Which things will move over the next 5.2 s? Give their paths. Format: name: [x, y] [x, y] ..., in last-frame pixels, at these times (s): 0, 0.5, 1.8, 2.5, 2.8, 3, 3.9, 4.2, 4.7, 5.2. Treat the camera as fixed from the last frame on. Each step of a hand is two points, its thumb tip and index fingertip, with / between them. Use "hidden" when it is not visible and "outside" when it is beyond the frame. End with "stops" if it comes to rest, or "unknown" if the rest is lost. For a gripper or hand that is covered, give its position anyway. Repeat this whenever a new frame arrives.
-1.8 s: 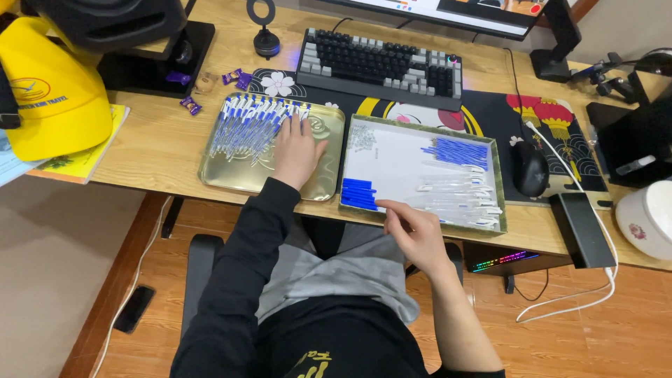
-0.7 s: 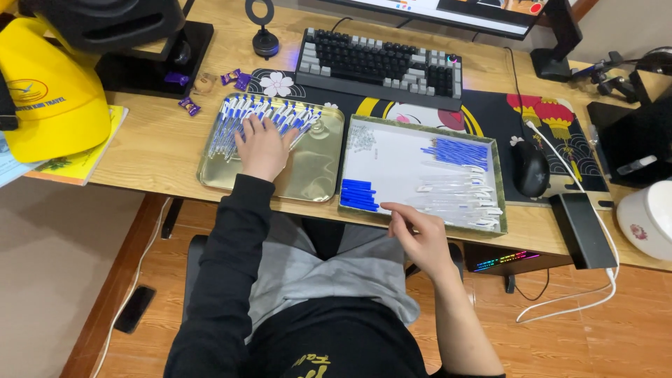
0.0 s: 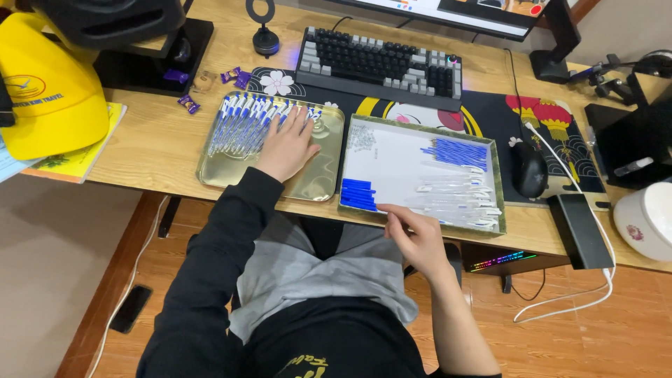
clear pen barrel with white clip: hidden hidden hidden hidden hidden hidden hidden [437, 169] [386, 173] [370, 176]
left hand: [319, 146]/[311, 120] [334, 132]/[311, 110] [302, 127]/[267, 114] [332, 133]/[310, 114] [330, 140]/[314, 116] [333, 155]/[321, 134] [344, 162]/[341, 152] [349, 160]/[354, 155] [386, 178]/[389, 158] [375, 184]/[375, 168]
right hand: [393, 215]/[379, 208] [397, 215]/[381, 207] [392, 218]/[377, 211] [395, 217]/[381, 210] [442, 174]/[437, 169] [443, 179]/[441, 176] [436, 167]/[439, 164] [426, 164]/[429, 159] [390, 172]/[387, 171] [373, 168]/[366, 163]

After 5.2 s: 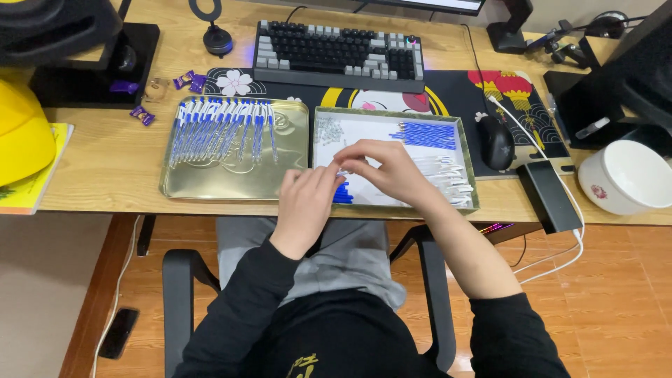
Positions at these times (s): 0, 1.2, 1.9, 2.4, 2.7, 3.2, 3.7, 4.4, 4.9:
clear pen barrel with white clip: [338, 170] [314, 173] [335, 177] [332, 178] [332, 179] [331, 176] [318, 172] stops
small metal spring: hidden [363, 143] [352, 167] [351, 166] [348, 168] [349, 162] hidden hidden hidden
left hand: [344, 178]/[342, 162] [318, 178]/[316, 172] [333, 184]/[332, 176] [332, 184]/[332, 175] [333, 185]/[333, 176] [333, 182]/[333, 173] [320, 181]/[317, 171] stops
right hand: [340, 163]/[332, 158] [362, 143]/[364, 136] [354, 162]/[354, 156] [352, 165]/[353, 162] [348, 166]/[347, 161] [352, 165]/[348, 157] [433, 137]/[434, 133] [425, 145]/[426, 145] [428, 132]/[432, 124]

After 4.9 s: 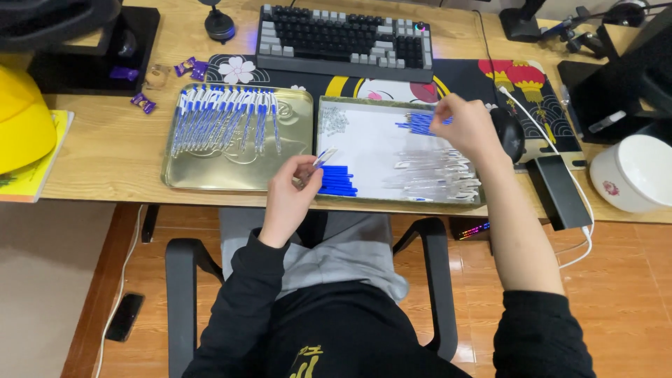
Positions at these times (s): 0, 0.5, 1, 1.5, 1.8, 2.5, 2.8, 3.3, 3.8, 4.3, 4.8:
clear pen barrel with white clip: [317, 163] [319, 163] [322, 167] [325, 168] [323, 167] [305, 170] [306, 171] [319, 169] stops
thin blue ink refill: [441, 123] [442, 124] [418, 113] [374, 131] [364, 136] hidden hidden hidden hidden hidden hidden
blue pen plunger: hidden hidden hidden hidden hidden hidden [339, 157] [348, 158] [354, 146] [379, 144] [391, 134]
right hand: [435, 123]/[439, 114] [433, 123]/[433, 109] [411, 118]/[410, 114] [371, 130]/[384, 117] [357, 139]/[369, 125] [330, 166]/[329, 161] [341, 160]/[338, 157] [336, 166]/[331, 159] [353, 143]/[344, 138] [375, 139]/[377, 133] [389, 131]/[382, 130]

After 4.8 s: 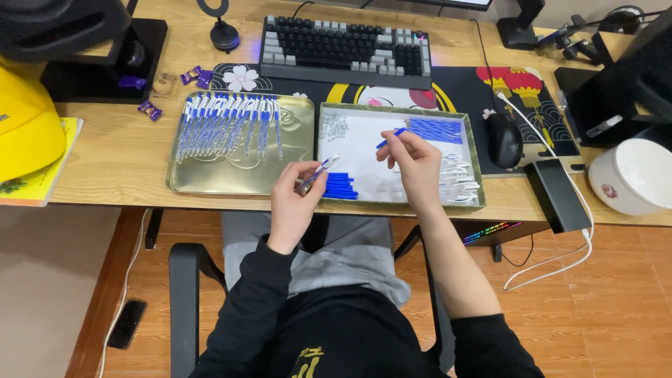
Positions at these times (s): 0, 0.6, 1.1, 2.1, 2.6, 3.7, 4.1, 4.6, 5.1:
clear pen barrel with white clip: [317, 171] [327, 175] [327, 178] [328, 178] [328, 176] [330, 175] [329, 172] [344, 188] [344, 191]
blue pen plunger: [392, 138] [367, 151] [363, 156] [359, 158] [357, 159] [353, 161] [349, 157] [360, 187] [361, 189]
left hand: [325, 176]/[321, 166] [333, 180]/[330, 171] [332, 179]/[329, 171] [331, 180]/[329, 172] [331, 180]/[327, 172] [331, 180]/[330, 170] [330, 179]/[327, 169] [346, 191]/[352, 181] [349, 193]/[354, 181]
right hand: [390, 135]/[382, 135] [369, 149]/[367, 140] [360, 153]/[361, 150] [352, 160]/[353, 154] [362, 154]/[362, 150] [361, 158]/[356, 151] [363, 164]/[351, 148] [362, 160]/[372, 117] [369, 165]/[377, 117]

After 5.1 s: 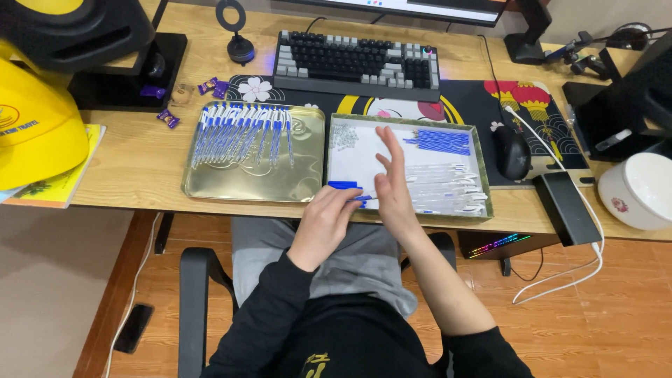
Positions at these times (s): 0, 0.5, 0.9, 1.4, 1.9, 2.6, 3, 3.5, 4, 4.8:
clear pen barrel with white clip: [354, 200] [356, 200] [355, 190] [354, 184] [354, 191] [354, 185] [308, 139] [295, 125] [294, 123] [293, 138]
blue pen plunger: [371, 197] [375, 198] [378, 185] [377, 175] [378, 183] [377, 177] [319, 128] [298, 112] stops
left hand: [358, 201]/[364, 190] [361, 202]/[365, 192] [349, 197]/[351, 190] [349, 193]/[351, 178] [351, 198]/[352, 180] [349, 192]/[353, 181] [304, 150]/[308, 141] [295, 147]/[298, 144] [300, 142]/[296, 142] [349, 161]/[353, 150]
right hand: [379, 175]/[387, 129] [384, 178]/[390, 130] [470, 285]/[468, 291] [458, 331]/[455, 319] [408, 205]/[401, 181] [413, 153]/[427, 121] [401, 164]/[409, 139] [409, 163]/[406, 148] [434, 134]/[427, 132] [406, 152]/[409, 149]

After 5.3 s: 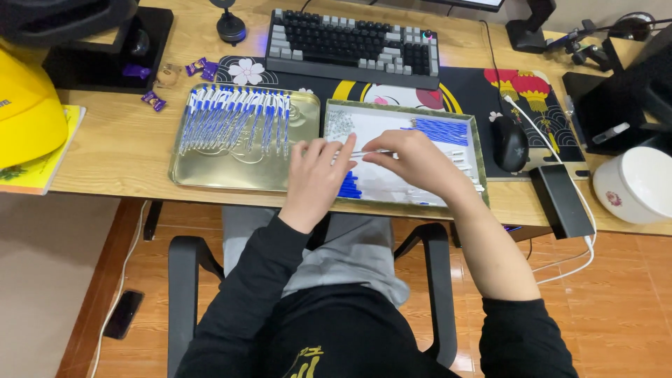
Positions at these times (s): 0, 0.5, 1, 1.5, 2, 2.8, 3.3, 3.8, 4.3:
clear pen barrel with white clip: [362, 154] [312, 149] [307, 157] [310, 160] [321, 161] [337, 163] [326, 168] stops
small metal spring: hidden hidden hidden hidden [364, 133] [354, 157] hidden hidden hidden
left hand: [355, 159]/[354, 139] [308, 159]/[308, 149] [304, 166]/[305, 156] [307, 170]/[307, 161] [327, 165]/[322, 155] [343, 170]/[335, 154] [332, 172]/[327, 161] [337, 172]/[331, 161] [338, 173]/[334, 162]
right hand: [366, 157]/[362, 152] [363, 116]/[360, 115] [354, 122]/[352, 121] [365, 130]/[367, 129] [370, 132]/[368, 123] [355, 160]/[354, 153] [414, 133]/[412, 132] [434, 141]/[436, 139] [433, 146]/[435, 140]

